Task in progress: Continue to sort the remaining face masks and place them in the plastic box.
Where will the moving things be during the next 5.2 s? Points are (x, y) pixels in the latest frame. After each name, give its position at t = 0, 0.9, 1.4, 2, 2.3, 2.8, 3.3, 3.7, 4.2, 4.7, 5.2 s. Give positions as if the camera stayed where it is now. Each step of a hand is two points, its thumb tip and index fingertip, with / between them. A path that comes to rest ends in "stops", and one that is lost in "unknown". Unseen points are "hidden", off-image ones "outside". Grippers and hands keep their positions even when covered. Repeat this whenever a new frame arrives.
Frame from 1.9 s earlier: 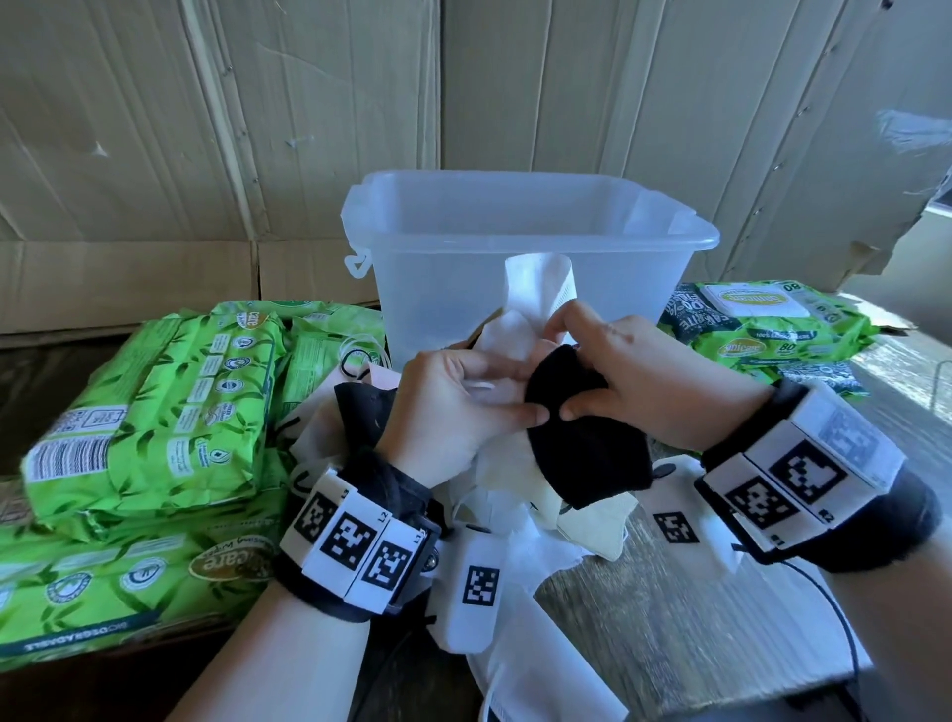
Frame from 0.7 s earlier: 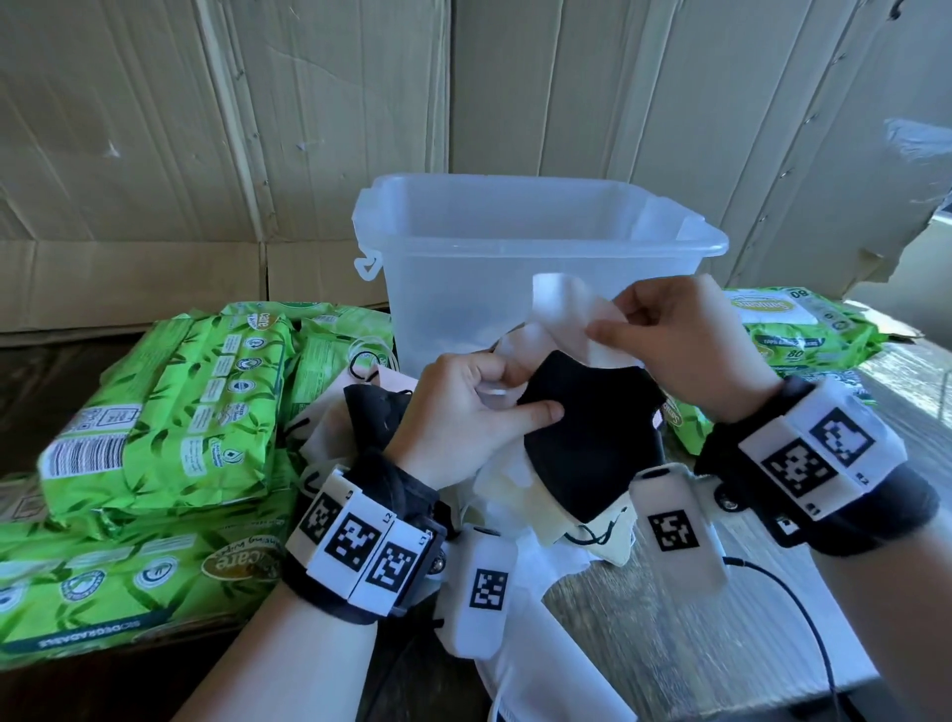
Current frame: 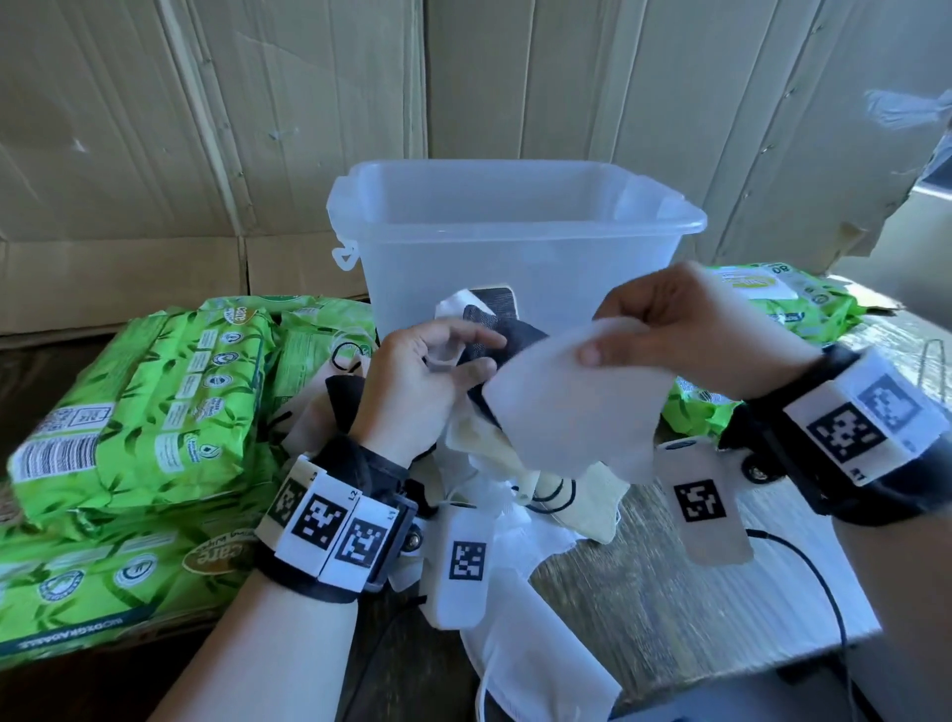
stack of face masks: (506, 372) (522, 377) (552, 414) (536, 388) (541, 389) (532, 383) (534, 383) (523, 382) (516, 396) (517, 370) (531, 368)
left hand: (491, 366)/(499, 334) (516, 326)/(525, 348) (543, 398)/(548, 367) (531, 387)/(523, 301) (522, 373)/(529, 344) (511, 346)/(494, 266) (509, 361)/(515, 333) (470, 316)/(509, 340) (502, 332)/(521, 360) (493, 373)/(502, 322) (479, 356)/(496, 301)
right hand: (564, 370)/(594, 362) (574, 364)/(549, 285) (545, 381)/(524, 336) (520, 396)/(533, 380) (564, 365)/(552, 364) (531, 355)/(530, 354) (537, 361)/(553, 363) (582, 338)/(575, 341) (532, 389)/(505, 390) (589, 324)/(570, 333) (542, 336)/(563, 351)

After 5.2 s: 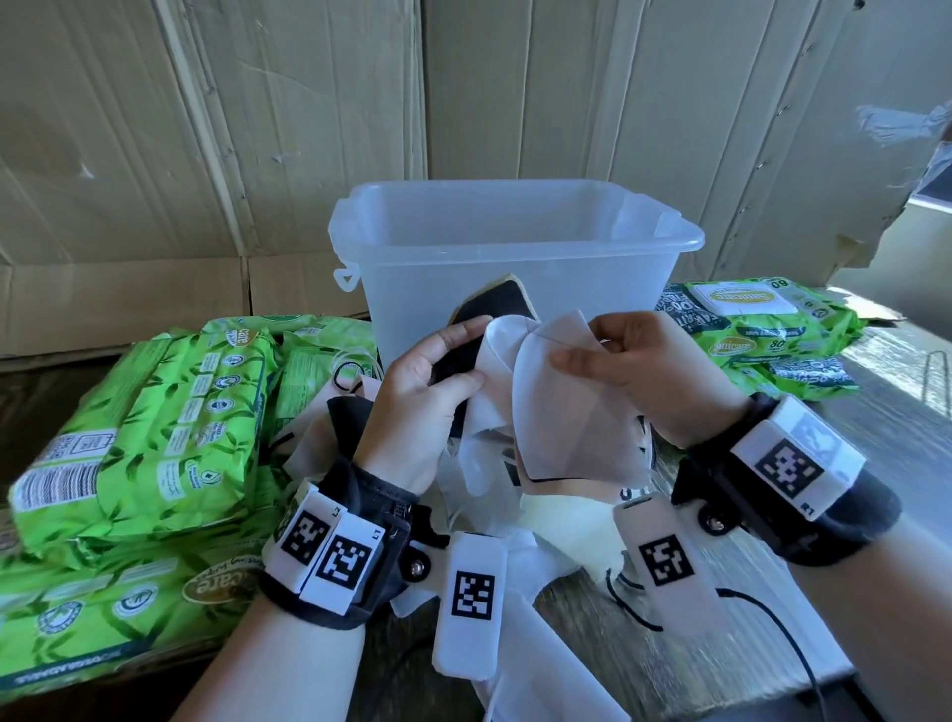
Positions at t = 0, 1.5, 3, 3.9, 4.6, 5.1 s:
stack of face masks: (533, 387) (530, 398) (533, 363) (538, 408) (544, 367) (530, 371)
left hand: (480, 376)/(496, 322) (477, 359)/(496, 331) (497, 338)/(510, 354) (520, 378)/(530, 384) (487, 357)/(464, 297) (493, 368)/(450, 297)
right hand: (543, 355)/(564, 369) (524, 375)/(533, 370) (532, 346)/(550, 308) (536, 381)/(554, 309) (556, 347)/(545, 335) (534, 380)/(539, 310)

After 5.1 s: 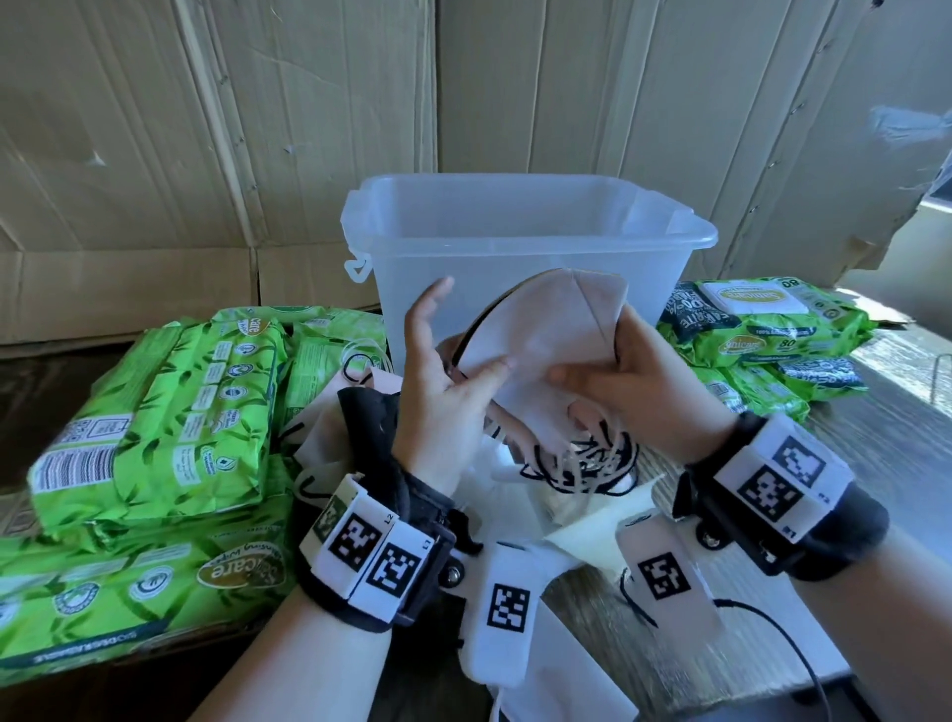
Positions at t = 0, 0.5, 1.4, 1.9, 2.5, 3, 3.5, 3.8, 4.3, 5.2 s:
stack of face masks: (543, 365) (513, 355) (479, 346) (525, 353) (505, 358) (507, 353) (503, 359) (531, 376) (511, 366) (491, 337)
beige face mask with black loops: (598, 529) (598, 529) (643, 473) (623, 394) (639, 259) (547, 356) (542, 365) (583, 380) (559, 360) (524, 330)
white face mask: hidden (562, 505) (576, 478) (661, 463) (636, 423) (626, 408) (617, 396) (632, 335) (582, 404) (626, 370)
left hand: (505, 362)/(464, 289) (504, 360)/(504, 338) (456, 349)/(474, 324) (541, 345)/(536, 354) (494, 356)/(523, 352) (502, 335)/(525, 329) (495, 368)/(515, 347) (564, 398)/(558, 361) (532, 387)/(539, 356) (485, 359)/(495, 329)
right hand: (547, 374)/(552, 304) (588, 404)/(580, 329) (602, 441)/(582, 392) (559, 363)/(570, 300) (635, 274)/(666, 286) (576, 368)/(533, 364) (655, 280)/(632, 275) (570, 255)/(552, 217) (550, 312)/(549, 283) (672, 346)/(649, 331)

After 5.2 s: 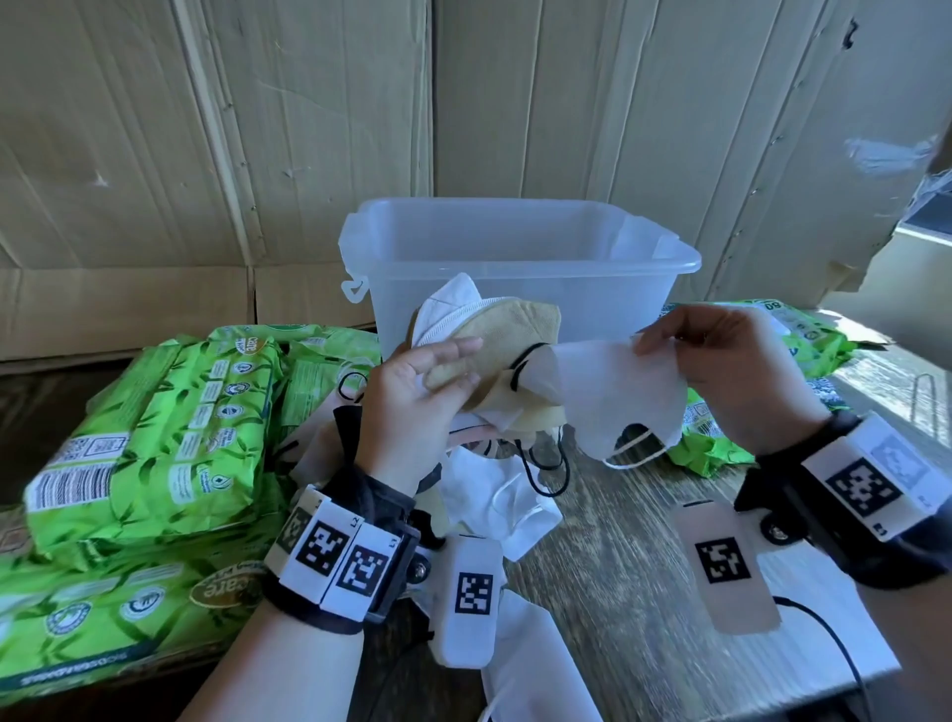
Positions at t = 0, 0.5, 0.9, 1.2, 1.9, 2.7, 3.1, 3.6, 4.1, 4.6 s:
stack of face masks: (483, 357) (500, 363) (475, 363) (483, 347) (487, 354) (523, 378) (542, 402) (538, 399) (537, 399) (509, 375)
beige face mask with black loops: (513, 354) (525, 367) (502, 370) (515, 327) (508, 354) (541, 356) hidden hidden hidden (579, 358)
white face mask: (613, 390) (563, 437) (591, 377) (560, 406) (614, 325) (548, 430) (557, 417) (549, 420) (551, 436) hidden
left hand: (478, 379)/(487, 349) (473, 385)/(515, 372) (468, 339)/(493, 359) (500, 381)/(495, 354) (500, 368)/(492, 343) (529, 407)/(537, 385) (543, 423)/(546, 384) (524, 422)/(520, 347) (526, 418)/(536, 378) (474, 326)/(522, 344)
right hand: (658, 366)/(635, 353) (594, 389)/(603, 410) (653, 348)/(626, 355) (590, 351)/(600, 385) (621, 333)/(631, 303) (550, 402)/(582, 374) (572, 404)/(587, 344) (549, 404)/(538, 341) (561, 402)/(574, 390) (579, 358)/(592, 330)

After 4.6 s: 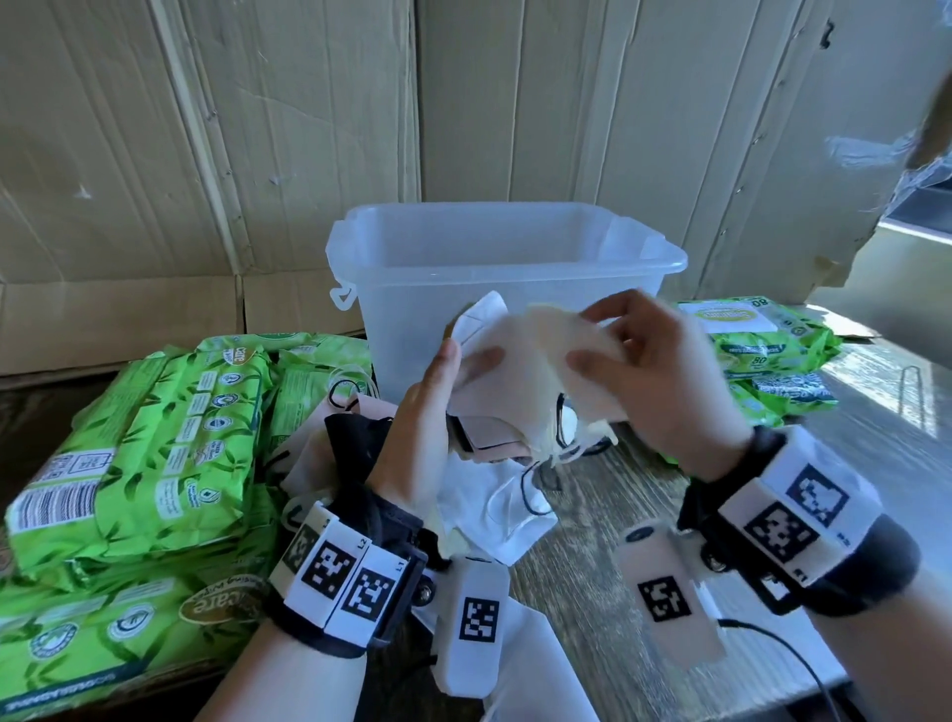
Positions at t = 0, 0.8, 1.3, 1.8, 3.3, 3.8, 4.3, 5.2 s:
stack of face masks: (498, 380) (538, 403) (551, 421) (536, 412) (495, 390) (496, 387) (506, 385) (529, 391)
beige face mask with black loops: (568, 360) (558, 444) (561, 428) (551, 431) (598, 624) (600, 314) (524, 397) (533, 397)
left hand: (462, 332)/(511, 348) (534, 436)/(544, 397) (533, 409)/(545, 405) (510, 405)/(515, 345) (480, 398)/(461, 312) (461, 343)/(495, 353) (499, 386)/(499, 399) (523, 400)/(528, 352)
right hand: (568, 360)/(580, 333) (530, 421)/(534, 410) (548, 388)/(553, 349) (547, 413)/(576, 392) (605, 615)/(548, 527) (602, 325)/(607, 312) (529, 362)/(554, 294) (516, 356)/(551, 317)

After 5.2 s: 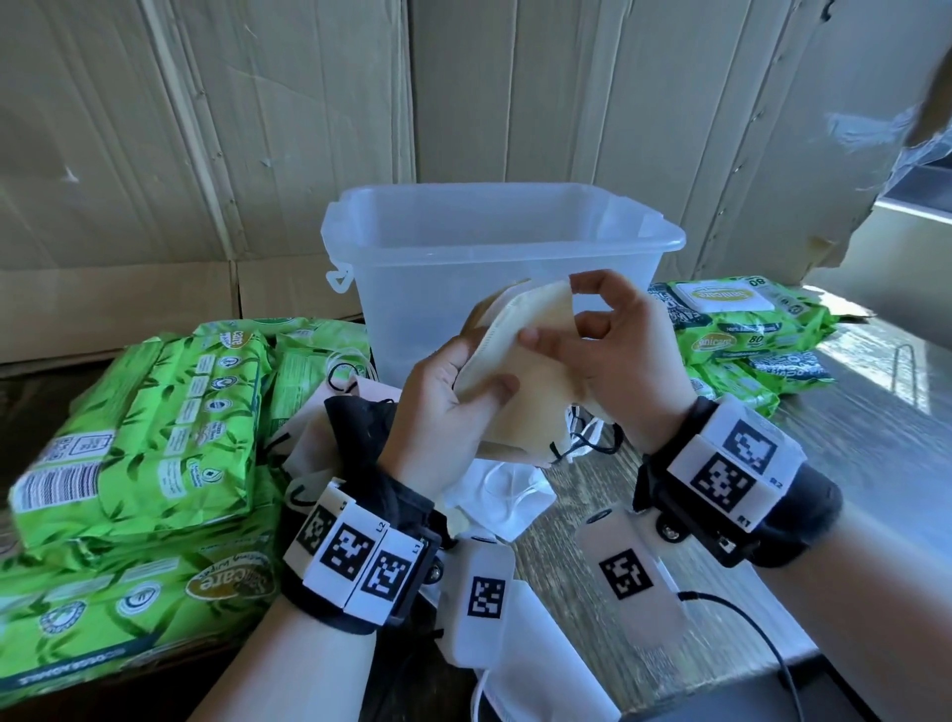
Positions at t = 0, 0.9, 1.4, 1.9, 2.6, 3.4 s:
stack of face masks: (528, 369) (520, 372) (533, 382) (530, 372) (551, 351) (563, 360)
beige face mask with black loops: (533, 375) (524, 377) (536, 382) (530, 375) (551, 351) (563, 355)
left hand: (523, 378)/(528, 330) (516, 374)/(499, 291) (518, 372)/(524, 328) (496, 344)/(456, 270) (512, 377)/(528, 326) (514, 357)/(566, 316)
right hand: (515, 334)/(550, 295) (545, 326)/(573, 319) (540, 341)/(573, 264) (538, 351)/(523, 328) (551, 346)/(559, 291) (633, 430)/(614, 322)

